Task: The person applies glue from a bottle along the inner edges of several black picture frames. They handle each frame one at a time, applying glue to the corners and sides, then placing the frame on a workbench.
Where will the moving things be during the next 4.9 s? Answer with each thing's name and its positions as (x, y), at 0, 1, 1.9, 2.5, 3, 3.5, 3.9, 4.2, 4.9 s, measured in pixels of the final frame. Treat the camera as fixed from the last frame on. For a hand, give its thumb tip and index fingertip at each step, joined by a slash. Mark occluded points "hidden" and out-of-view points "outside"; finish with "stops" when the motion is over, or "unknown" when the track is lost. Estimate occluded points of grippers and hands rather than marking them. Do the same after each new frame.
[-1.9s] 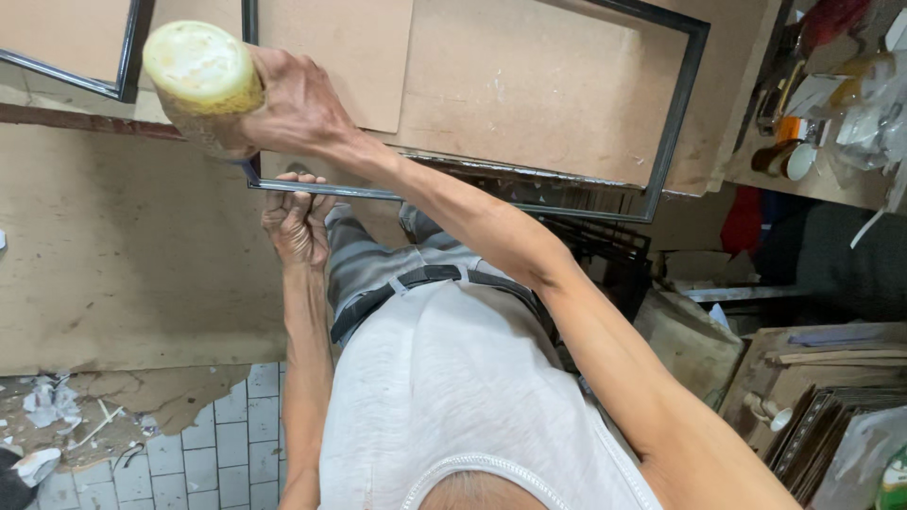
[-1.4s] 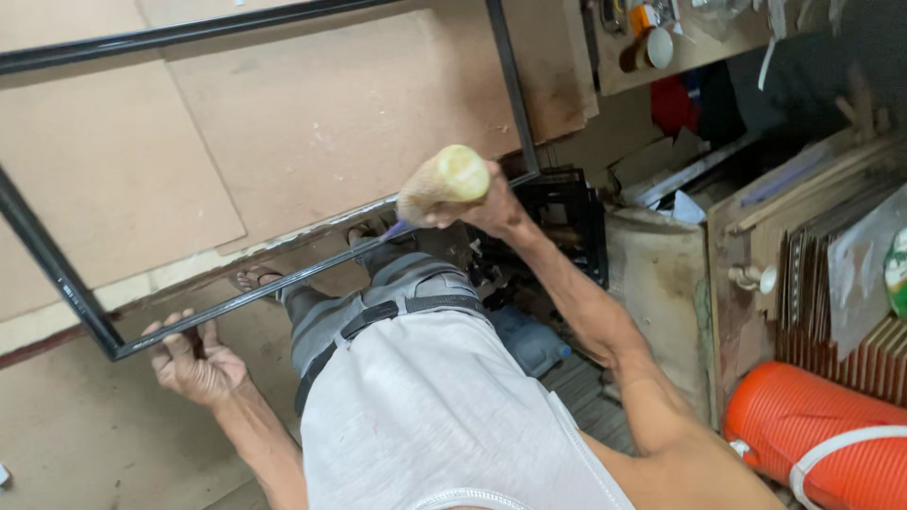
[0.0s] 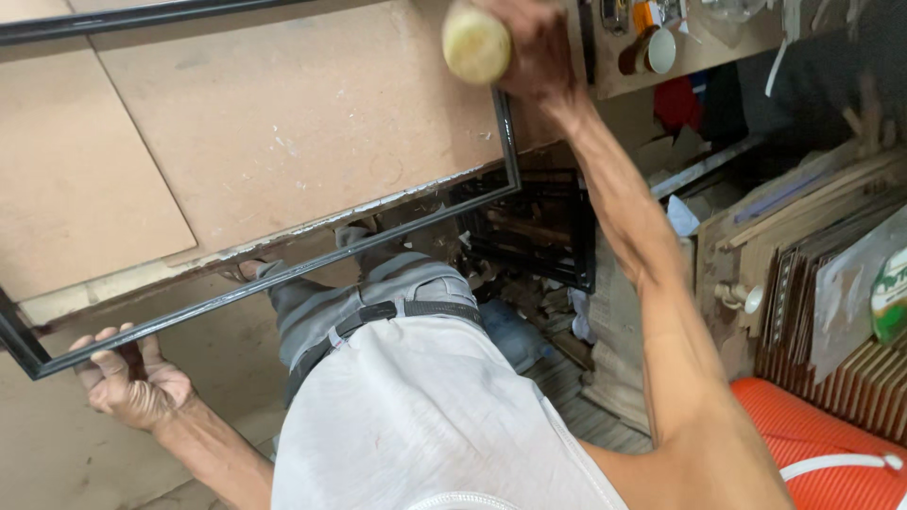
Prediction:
yellow glue bottle with purple nozzle: hidden (402, 30) (396, 124) (494, 223) (536, 363) (468, 445) (502, 410) (547, 359) (568, 171)
black rectangular picture frame: (262, 149) outside outside stops
black rectangular picture frame: hidden hidden hidden hidden (576, 250) (558, 227) (532, 251) (493, 273) (218, 152)
left hand: (94, 346)/(84, 341) outside outside (168, 260)/(167, 244) (472, 255)/(474, 245) (527, 221)/(553, 213) (490, 242)/(496, 237) (442, 260)/(445, 251) outside/(58, 287)

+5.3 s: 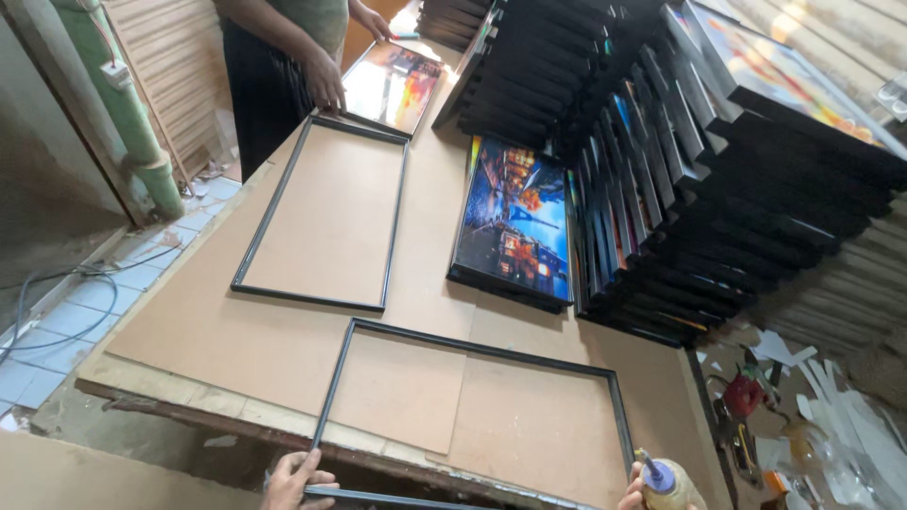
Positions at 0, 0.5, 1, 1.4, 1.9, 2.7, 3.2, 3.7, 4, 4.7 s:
yellow glue bottle with purple nozzle: (669, 487) (608, 421) (520, 452) (424, 457) (393, 468) (415, 402) (411, 345) (464, 400) (584, 427) (621, 496)
black rectangular picture frame: (476, 428) (474, 414) (469, 450) (431, 437) (417, 444) (422, 444) (431, 449) (437, 447) (436, 457) (420, 470)
left hand: (315, 449)/(313, 457) (308, 460)/(287, 443) outside/(287, 485) outside/(309, 494) outside/(310, 501) outside outside outside outside outside
right hand: (687, 484)/(652, 445) (606, 407)/(601, 388) (515, 467)/(509, 453) (420, 473)/(414, 446) (382, 494)/(383, 449) (400, 418)/(408, 383) (392, 358)/(406, 329) (445, 408)/(460, 374) (558, 427)/(580, 404) (605, 493)/(621, 462)

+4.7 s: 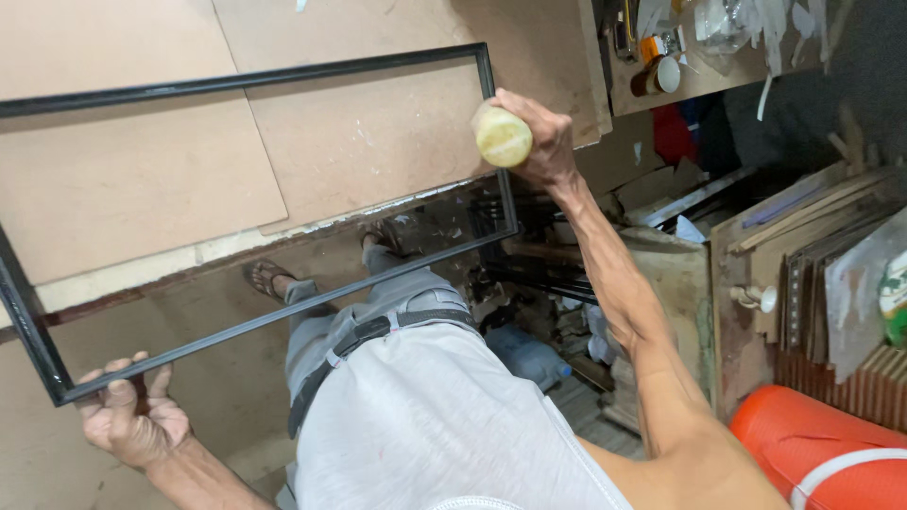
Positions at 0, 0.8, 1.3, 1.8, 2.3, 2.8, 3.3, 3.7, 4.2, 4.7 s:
yellow glue bottle with purple nozzle: (500, 135) (505, 179) (507, 196) (408, 186) (56, 270) (456, 187) (485, 106) (383, 86) (442, 124) (453, 152)
black rectangular picture frame: (262, 215) (261, 182) (258, 179) (252, 195) (269, 164) (257, 170) (148, 217) outside outside outside
left hand: (123, 377)/(106, 379) (140, 370)/(121, 374) (132, 369)/(112, 376) (145, 354)/(123, 353) (135, 343)/(156, 314) (149, 336)/(134, 330) (36, 436)/(15, 435) outside (75, 226)/(54, 207) (158, 233)/(135, 225)
right hand: (483, 137)/(496, 96) (495, 181)/(496, 149) (494, 198)/(490, 161) (408, 220)/(394, 180) (92, 291)/(72, 253) (448, 204)/(435, 176) (480, 127)/(465, 103) (386, 92)/(368, 74) (452, 122)/(429, 107) (478, 150)/(439, 137)

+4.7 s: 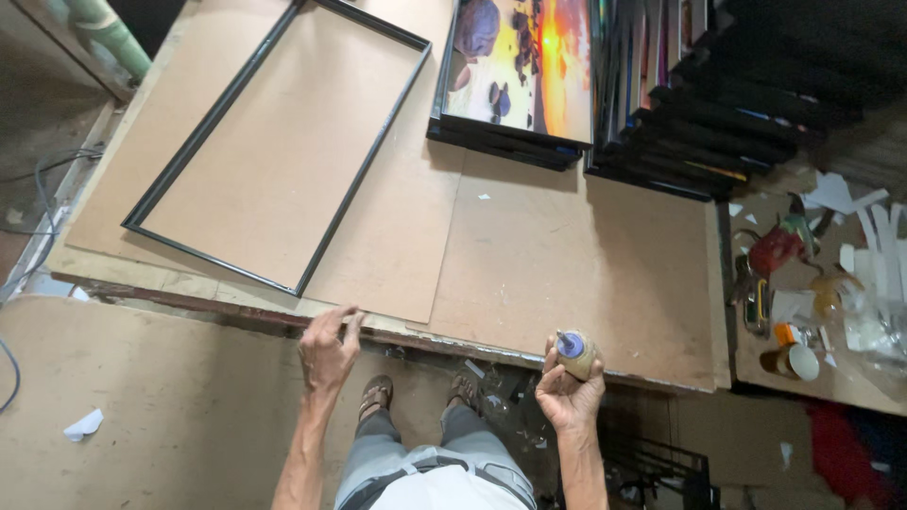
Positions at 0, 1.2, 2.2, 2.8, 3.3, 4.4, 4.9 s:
yellow glue bottle with purple nozzle: (575, 354) outside outside outside outside (582, 298) (440, 286)
black rectangular picture frame: hidden outside outside outside (592, 455) (472, 319) (402, 326)
left hand: (356, 314)/(349, 303) (409, 326)/(391, 318) (665, 508)/outside outside (404, 376)/(401, 383) (333, 387)/(297, 361) (351, 374)/(321, 347)
right hand: (598, 361)/(568, 338) outside outside outside outside (571, 306)/(568, 287) (435, 303)/(427, 282)

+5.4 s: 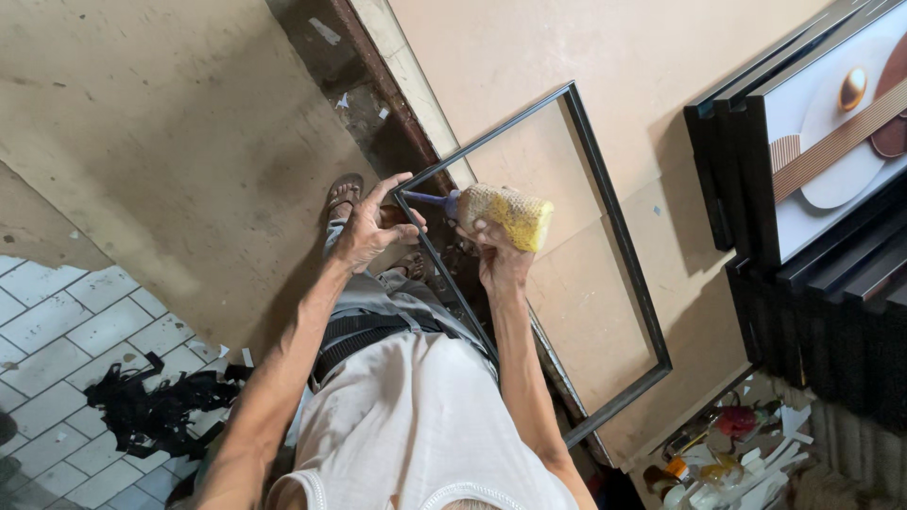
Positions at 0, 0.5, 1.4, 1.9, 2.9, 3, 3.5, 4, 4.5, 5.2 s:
yellow glue bottle with purple nozzle: (502, 217) (490, 236) (622, 146) (595, 200) (660, 412) (641, 396) (547, 485) (559, 441) (423, 149) (568, 410)
black rectangular picture frame: (536, 276) (535, 273) (534, 273) (536, 268) (500, 240) (502, 244) (518, 263) (515, 257) (549, 280) (511, 251)
left hand: (415, 230)/(408, 176) (411, 239)/(402, 184) (405, 241)/(398, 185) (391, 229)/(383, 173) (322, 165)/(316, 143) (322, 165)/(315, 145) (329, 182)/(318, 159) (342, 195)/(332, 163) (348, 199)/(371, 198) (326, 177)/(321, 160)
right hand: (482, 228)/(501, 194) (459, 245)/(492, 207) (597, 141)/(630, 123) (572, 194)/(614, 173) (646, 393)/(686, 404) (631, 385)/(669, 390) (536, 476)/(571, 468) (539, 441)/(561, 422) (419, 179)/(438, 141) (544, 413)/(567, 391)

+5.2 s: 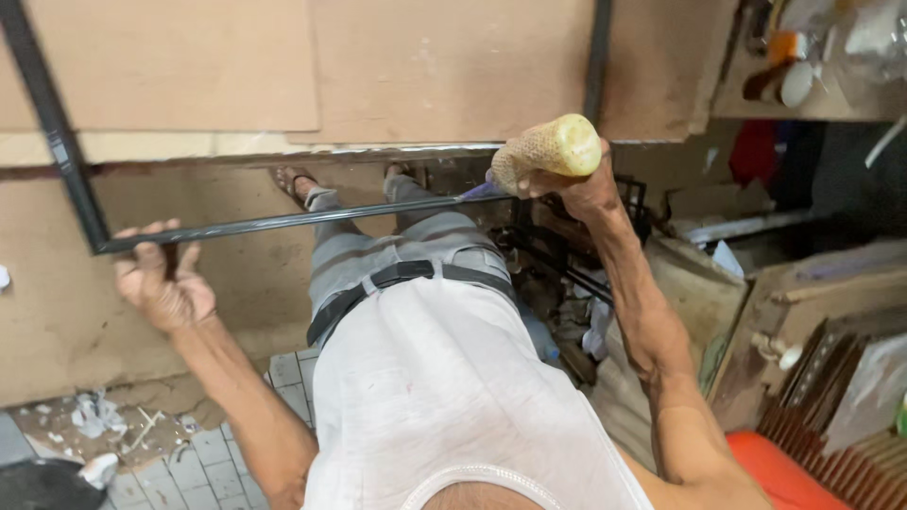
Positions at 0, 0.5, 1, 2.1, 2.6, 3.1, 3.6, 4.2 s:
yellow glue bottle with purple nozzle: (546, 154) (586, 129) hidden (540, 116) (518, 145) (465, 87) (430, 75) (501, 66)
black rectangular picture frame: (326, 92) (332, 74) (318, 76) outside outside stops
left hand: (147, 243)/(133, 233) (79, 238)/(77, 234) (96, 238)/(90, 234) outside (132, 134)/(131, 116) (78, 113)/(87, 107) (113, 154)/(105, 143) (233, 161)/(205, 131)
right hand: (525, 184)/(528, 139) (593, 156)/(586, 116) unknown

